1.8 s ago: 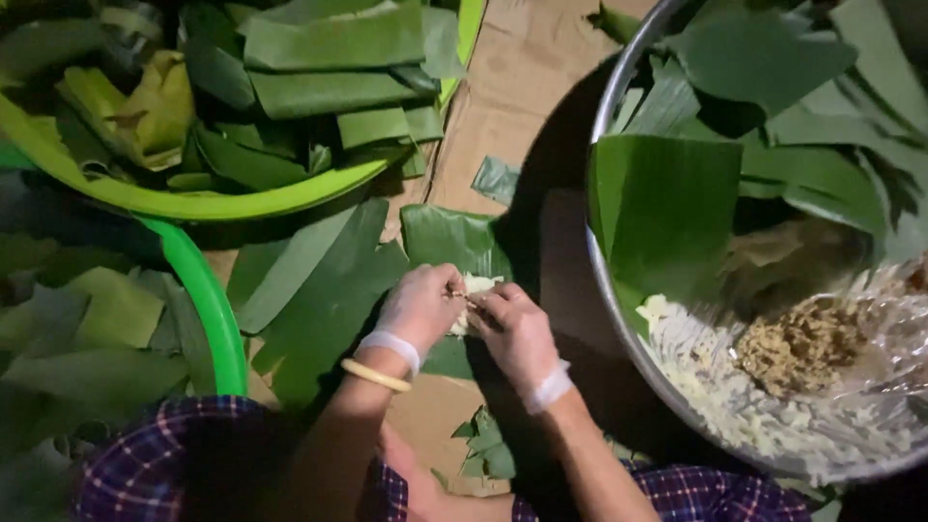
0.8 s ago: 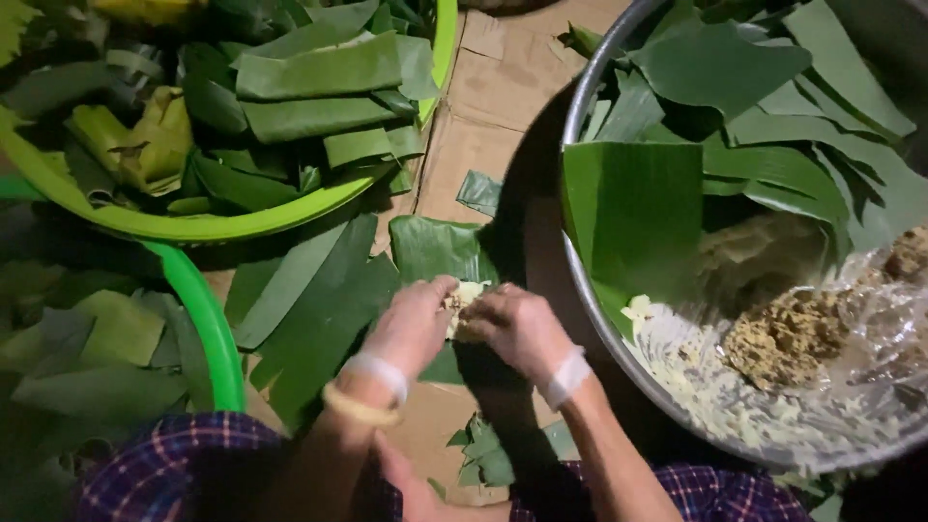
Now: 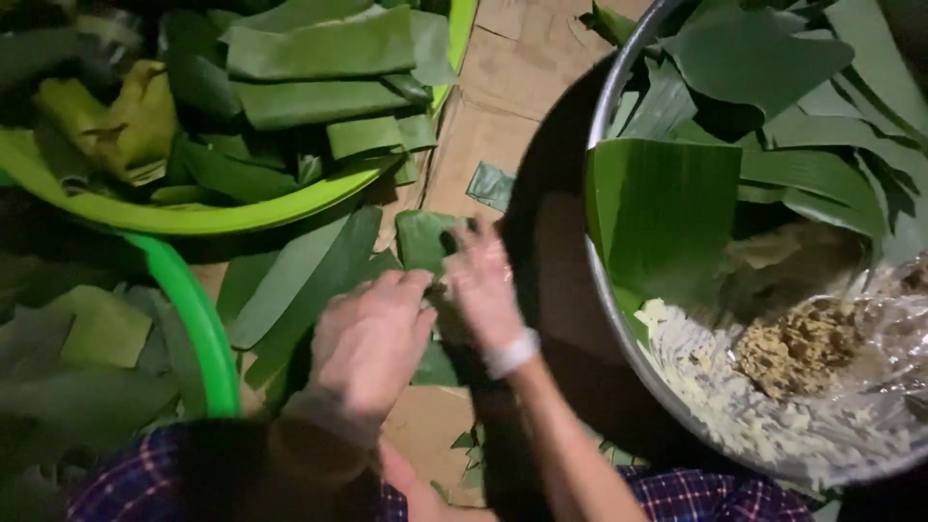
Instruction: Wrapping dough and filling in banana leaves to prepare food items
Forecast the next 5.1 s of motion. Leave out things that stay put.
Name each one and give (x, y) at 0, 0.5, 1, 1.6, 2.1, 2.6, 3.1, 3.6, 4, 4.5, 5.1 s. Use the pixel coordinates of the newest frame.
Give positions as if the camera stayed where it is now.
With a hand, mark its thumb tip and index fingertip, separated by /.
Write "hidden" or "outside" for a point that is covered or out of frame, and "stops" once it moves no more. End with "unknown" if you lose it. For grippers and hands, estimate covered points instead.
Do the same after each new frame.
glossy banana leaf wrapper: (442, 290) (442, 290) (442, 290) (442, 290) (469, 319) (452, 315) (452, 303) (460, 317) (449, 305) (456, 295) (458, 263)
white dough portion with filling: (442, 302) (485, 297) (458, 310) (458, 310) (458, 310) (460, 316) (462, 322) (463, 329) hidden hidden hidden
left hand: (420, 314)/(419, 276) (443, 313)/(434, 272) (409, 322)/(406, 325) (419, 266)/(410, 242) (419, 269)/(433, 274) (413, 304)/(420, 297) (435, 337)/(433, 336) (441, 354)/(428, 336) (414, 310)/(417, 307) (411, 301)/(409, 289) (414, 293)/(396, 255)
right hand: (451, 267)/(455, 232) (393, 275)/(403, 220) (463, 261)/(460, 218) (419, 294)/(436, 235) (494, 276)/(491, 246) (440, 280)/(444, 239) (440, 265)/(444, 223) (513, 360)/(525, 362) (452, 320)/(444, 264) (418, 276)/(433, 231) (488, 316)/(485, 272)

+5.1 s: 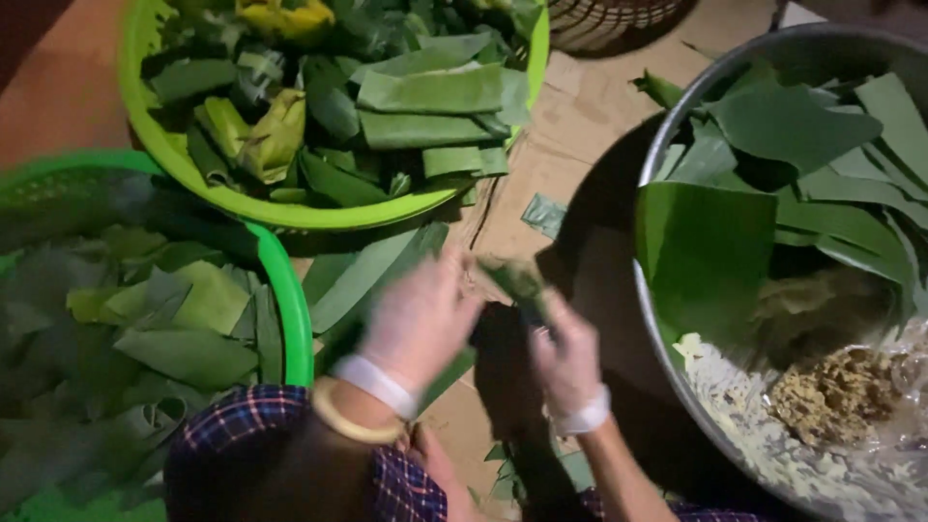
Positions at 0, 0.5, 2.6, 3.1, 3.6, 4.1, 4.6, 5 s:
glossy banana leaf wrapper: (510, 281) (469, 104) stops
ribbed gray-green banana leaf wrapper: (360, 278) (418, 250) (525, 324) (509, 328) (516, 309) stops
white dough lump: hidden hidden (713, 407) (638, 384) (552, 357) (523, 333) (520, 319) (526, 319)
left hand: (473, 299)/(461, 264) (393, 251)/(395, 252) (501, 426)/(515, 389) (512, 422)/(526, 405) (450, 442)/(453, 441) (502, 385)/(498, 378) (501, 320)/(510, 313) (518, 322)/(522, 316)
right hand: (534, 331)/(537, 291) (545, 291)/(570, 227) (724, 415)/(716, 407) (698, 412)/(690, 418) (558, 364)/(557, 339) (532, 335)/(535, 312) stops

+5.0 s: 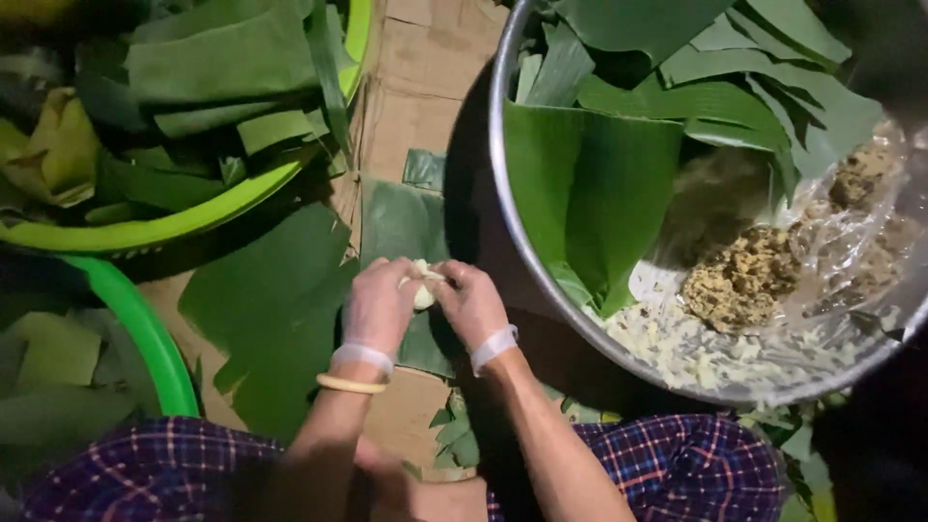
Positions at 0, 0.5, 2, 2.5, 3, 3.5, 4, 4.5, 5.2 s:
ribbed gray-green banana leaf wrapper: (406, 276) (406, 276) (406, 276) (406, 276) (406, 276) (406, 276) (406, 276) (406, 276) (412, 310)
white dough lump: (422, 284) (422, 288) (401, 283) (411, 286) (400, 291) (424, 275) (409, 298) stops
left hand: (416, 289)/(419, 281) (414, 295)/(414, 285) (386, 290)/(393, 286) (398, 281)/(397, 278) (378, 336)/(377, 293) (321, 359)/(309, 314) (345, 299)/(350, 281) (363, 219)/(349, 213) (351, 246)/(365, 238)
right hand: (431, 293)/(430, 278) (429, 303)/(433, 294) (405, 310)/(403, 296) (425, 279)/(426, 269) (423, 275)/(420, 237) (339, 266)/(357, 209) (469, 247)/(470, 197) (363, 265)/(371, 209) (451, 259)/(450, 254)

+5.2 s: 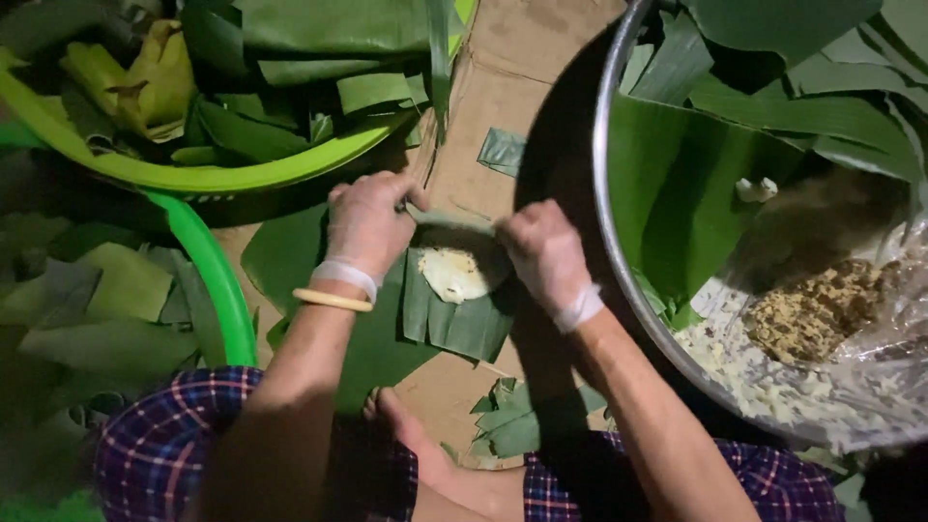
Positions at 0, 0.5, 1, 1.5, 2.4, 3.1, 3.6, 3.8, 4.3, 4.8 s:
ribbed gray-green banana leaf wrapper: (457, 287) (457, 278) (464, 279) (464, 252) (453, 250) (465, 252) (458, 254) (453, 254) (474, 251) (455, 247)
left hand: (405, 216)/(419, 209) (373, 256)/(402, 256) (433, 279)/(445, 266) (432, 286)/(431, 269) (407, 261)/(416, 252) (417, 241)/(411, 237) (399, 277)/(395, 265) (397, 277)/(397, 268) (419, 242)/(407, 253) (401, 261)/(393, 255)
right hand: (501, 241)/(502, 236) (414, 249)/(416, 195) (525, 303)/(503, 243) (502, 281)/(510, 280) (451, 278)/(444, 239) (410, 230)/(418, 176) (410, 230)/(411, 180) (416, 228)/(420, 178) (411, 226)/(425, 177) (431, 241)/(450, 194)

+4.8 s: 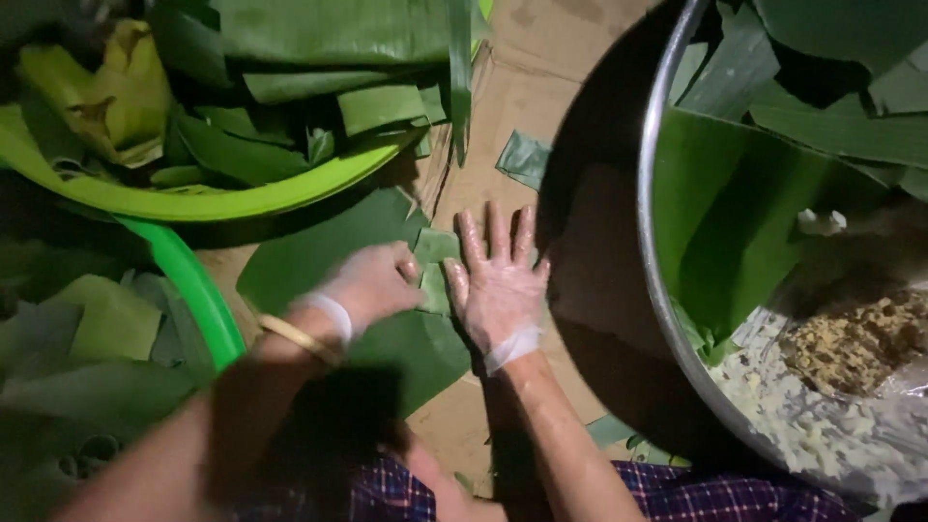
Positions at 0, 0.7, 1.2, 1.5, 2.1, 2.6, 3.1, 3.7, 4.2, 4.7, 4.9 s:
ribbed gray-green banana leaf wrapper: (471, 273) (424, 310) (441, 373) (417, 142) outside stops
broad dark green banana leaf piece: (399, 362) (399, 362) (399, 362) (413, 350) (571, 369) (562, 439) (566, 428) (587, 431) (451, 257) (497, 295) (501, 295)
left hand: (412, 281)/(402, 272) (410, 292)/(415, 237) (418, 298)/(420, 272) (406, 292)/(401, 283) (478, 395)/(464, 417) (557, 395)/(553, 358) (536, 382)/(556, 342) (552, 379)/(561, 366) (459, 317)/(432, 262) (469, 336)/(446, 280) (456, 326)/(450, 261)
right hand: (445, 264)/(467, 212) (457, 344)/(469, 319) (494, 445)/(487, 413) (497, 218)/(489, 173) (909, 302)/(911, 266) (748, 280)/(746, 278) (799, 350)/(786, 347) (747, 320)/(729, 305) (761, 408)/(746, 390) (777, 410)/(751, 388) (789, 436)/(781, 417)

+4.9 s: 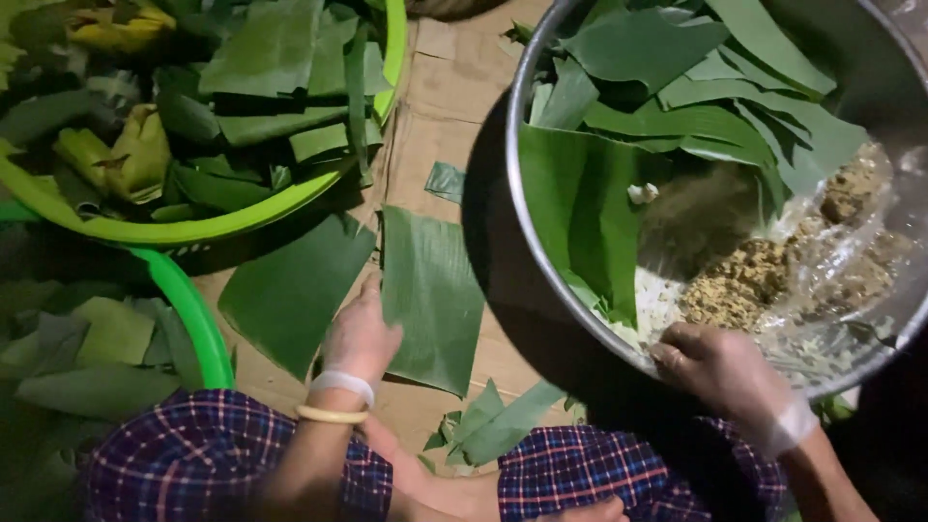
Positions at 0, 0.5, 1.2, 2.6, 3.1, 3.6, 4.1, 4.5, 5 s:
broad dark green banana leaf piece: (429, 300) (404, 276) stops
ragged white dough lump: hidden (409, 294) (420, 295) (391, 281) (405, 286) (417, 289) (447, 279) (433, 284) (409, 293)
pinch of brown filling: hidden hidden hidden (384, 285) (404, 273) (416, 288) (410, 287) (404, 286) (395, 284)
left hand: (387, 327)/(375, 274) (408, 322)/(404, 271) (400, 293)/(404, 283) (379, 297)/(384, 276) (392, 282)/(394, 273) (408, 287)/(408, 283) (348, 300)/(350, 264) (297, 317)/(293, 290) (393, 364)/(396, 353)
right hand: (660, 359)/(656, 349) (415, 303)/(411, 270) (604, 311)/(600, 294) (390, 293)/(384, 283) (410, 286)/(416, 274) (420, 289)/(424, 280) (363, 283)/(367, 226) (359, 269)/(378, 218) (471, 299)/(467, 254)

